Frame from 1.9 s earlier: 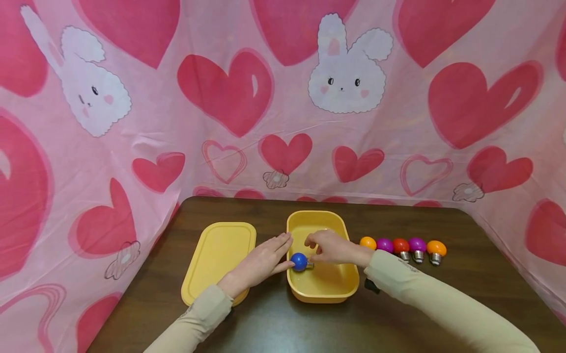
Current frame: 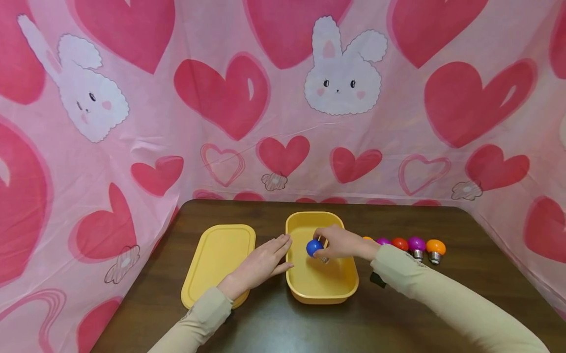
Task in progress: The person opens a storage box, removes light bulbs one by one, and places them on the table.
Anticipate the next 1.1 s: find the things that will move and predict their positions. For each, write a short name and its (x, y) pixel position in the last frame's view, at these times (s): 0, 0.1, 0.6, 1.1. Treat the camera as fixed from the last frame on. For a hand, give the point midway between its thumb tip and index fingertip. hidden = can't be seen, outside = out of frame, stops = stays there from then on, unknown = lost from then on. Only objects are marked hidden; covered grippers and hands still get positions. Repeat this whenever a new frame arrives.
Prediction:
blue light bulb: (315, 248) (319, 244) (348, 225) (382, 224)
right hand: (315, 252) (318, 248) (348, 226) (384, 224)

